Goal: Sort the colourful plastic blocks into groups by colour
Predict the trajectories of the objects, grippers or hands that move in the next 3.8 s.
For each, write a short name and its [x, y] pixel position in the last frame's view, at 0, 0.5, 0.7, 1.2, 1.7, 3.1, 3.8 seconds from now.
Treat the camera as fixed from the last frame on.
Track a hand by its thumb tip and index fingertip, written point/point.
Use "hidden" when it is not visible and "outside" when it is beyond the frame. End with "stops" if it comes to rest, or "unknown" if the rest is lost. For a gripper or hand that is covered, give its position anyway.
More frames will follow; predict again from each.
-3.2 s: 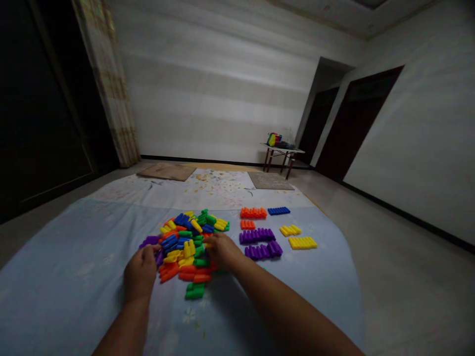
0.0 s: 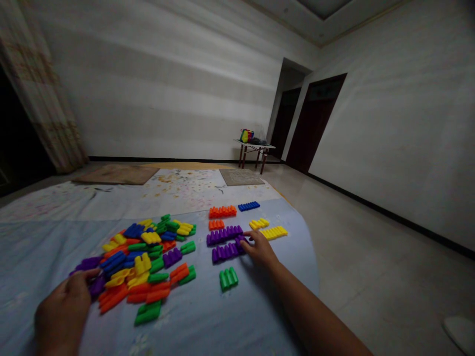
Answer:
orange plastic block: [179, 274] [179, 274] [179, 274] [180, 275] [184, 289] [195, 261] [231, 217]
green plastic block: [189, 275] [189, 275] [189, 275] [186, 290] [182, 308] [185, 304] [185, 304]
left hand: [82, 276]/[95, 272] [82, 275]/[98, 273] [84, 276]/[98, 273] [85, 277]/[99, 272] [83, 277]/[100, 273] [189, 258]/[189, 257] [196, 275]/[197, 270]
right hand: [242, 242]/[242, 235] [244, 246]/[243, 242] [243, 244]/[242, 238] [189, 279]/[177, 268] [177, 303]/[177, 284] [201, 259]/[198, 250] [231, 221]/[232, 215]

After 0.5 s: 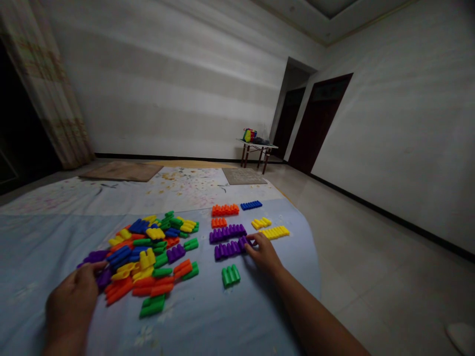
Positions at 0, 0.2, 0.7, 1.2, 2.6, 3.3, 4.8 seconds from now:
orange plastic block: [183, 269] [183, 269] [183, 271] [187, 284] [198, 257] [234, 216] [228, 208]
green plastic block: [192, 271] [192, 271] [189, 285] [185, 302] [188, 299] stops
left hand: [90, 267]/[104, 266] [91, 268]/[104, 266] [92, 269]/[105, 265] [90, 269]/[106, 266] [193, 254]/[192, 253] [199, 271]/[200, 267] [195, 271]/[198, 268]
right hand: [246, 245]/[245, 240] [246, 243]/[244, 236] [192, 275]/[181, 264] [180, 297]/[181, 279] [204, 256]/[202, 247] [234, 219]/[235, 213] [241, 225]/[239, 228]

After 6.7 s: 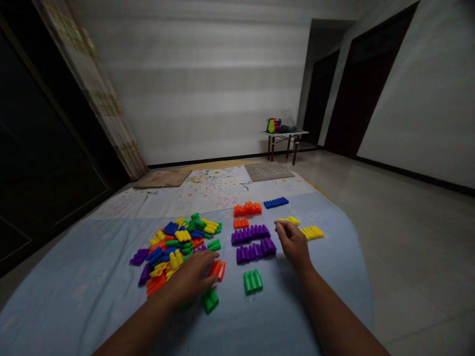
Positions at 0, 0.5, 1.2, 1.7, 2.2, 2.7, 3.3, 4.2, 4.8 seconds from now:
orange plastic block: [217, 270] [227, 217] [239, 206] stops
purple plastic block: [200, 248] [200, 248] [200, 248] [200, 248] [203, 252] [214, 253] [214, 261] [217, 264] [257, 222]
left hand: [216, 278]/[219, 257] [227, 225]/[224, 213] [238, 210]/[239, 201] [212, 213]/[211, 210] [203, 258]/[205, 250] [216, 253]/[218, 250] [212, 270]/[217, 254] [215, 273]/[220, 256] [257, 229]/[257, 217]

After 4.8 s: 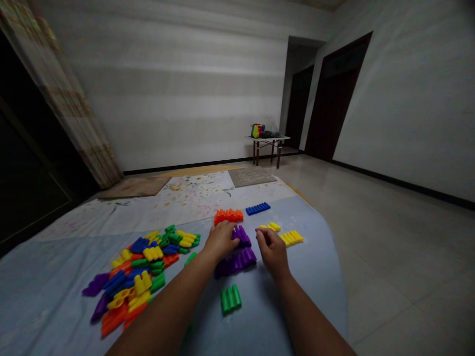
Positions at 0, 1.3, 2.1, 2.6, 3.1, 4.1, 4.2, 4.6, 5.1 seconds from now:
purple plastic block: [237, 232] [230, 238] [224, 242] [218, 245] [218, 245] [218, 247] [218, 246] [219, 244] [222, 244]
left hand: [238, 240]/[238, 227] [234, 251]/[235, 230] [226, 229]/[224, 223] [220, 252]/[219, 239] [223, 246]/[223, 239] [218, 256]/[221, 240] [218, 254]/[221, 239] [221, 251]/[223, 237] [224, 252]/[228, 238]
right hand: [259, 233]/[255, 232] [259, 233]/[254, 231] [254, 236]/[248, 229] [249, 239]/[242, 234] [249, 238]/[244, 235] [254, 235]/[248, 232] [254, 235]/[248, 232] [253, 236]/[247, 233] [251, 237]/[245, 236]

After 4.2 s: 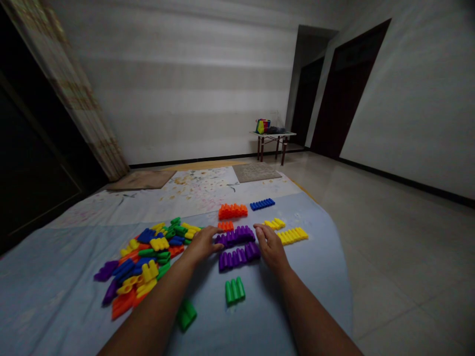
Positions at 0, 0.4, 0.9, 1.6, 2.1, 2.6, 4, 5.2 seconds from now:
green plastic block: [187, 315] [187, 315] [187, 315] [187, 315] [187, 315] [185, 320] [223, 301] [232, 292]
green plastic block: hidden hidden hidden [153, 324] [153, 324] [153, 324] [153, 324] [163, 321]
left hand: [222, 247]/[225, 233] [225, 245]/[227, 231] [228, 245]/[232, 232] [157, 263]/[158, 259] [127, 271]/[133, 263] stops
right hand: [258, 230]/[252, 227] [257, 230]/[251, 228] [255, 232]/[249, 230] [258, 232]/[253, 239] [239, 247]/[236, 248] [183, 338]/[169, 325] [225, 319]/[216, 292] [164, 339]/[161, 313]

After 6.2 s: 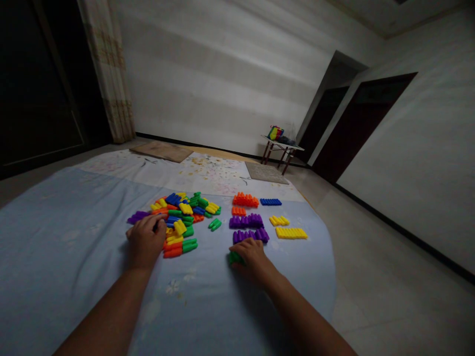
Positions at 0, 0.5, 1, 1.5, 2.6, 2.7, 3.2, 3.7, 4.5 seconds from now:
orange plastic block: [173, 250] [173, 250] [173, 250] [175, 254] [220, 224] [228, 213] [227, 211] [231, 206] [237, 208]
left hand: [163, 221]/[167, 217] [161, 221]/[165, 217] [153, 220]/[158, 216] stops
right hand: [234, 267]/[228, 250] [228, 264]/[223, 248] [180, 257]/[182, 237] [169, 261]/[178, 249] [222, 233]/[217, 219] [228, 220]/[225, 208] [230, 211]/[226, 204] [219, 216]/[221, 218] [214, 222]/[211, 216]

